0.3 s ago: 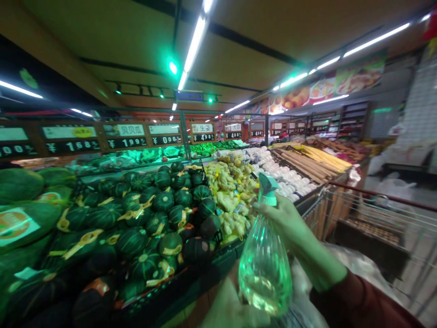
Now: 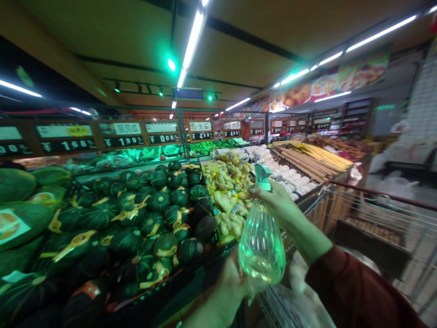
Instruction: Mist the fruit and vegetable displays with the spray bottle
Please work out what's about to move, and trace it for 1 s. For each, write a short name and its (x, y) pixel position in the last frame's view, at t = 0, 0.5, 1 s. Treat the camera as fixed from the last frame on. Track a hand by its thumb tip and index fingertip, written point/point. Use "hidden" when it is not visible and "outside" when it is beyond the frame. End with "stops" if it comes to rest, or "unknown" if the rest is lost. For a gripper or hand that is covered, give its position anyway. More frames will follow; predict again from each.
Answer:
clear yellow-green spray bottle: (262, 231) (264, 233) (257, 259)
left hand: (268, 282)/(256, 244) (268, 286)/(261, 241) outside/(259, 267)
right hand: (248, 188)/(250, 184) (252, 189)/(255, 183) (247, 211)/(252, 207)

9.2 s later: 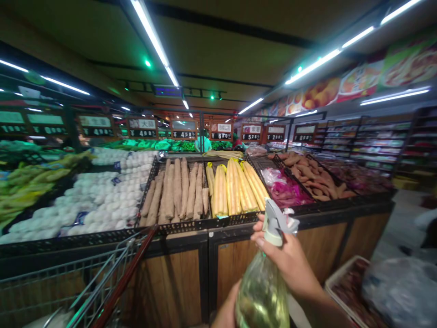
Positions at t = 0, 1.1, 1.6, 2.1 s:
clear yellow-green spray bottle: (265, 278) (285, 247) (262, 251) (233, 259)
left hand: (258, 313)/(259, 281) (304, 314)/(288, 261) (281, 316)/(261, 262) outside/(234, 270)
right hand: (256, 236)/(256, 228) (275, 204)/(272, 201) (248, 207)/(247, 199) (211, 221)/(212, 209)

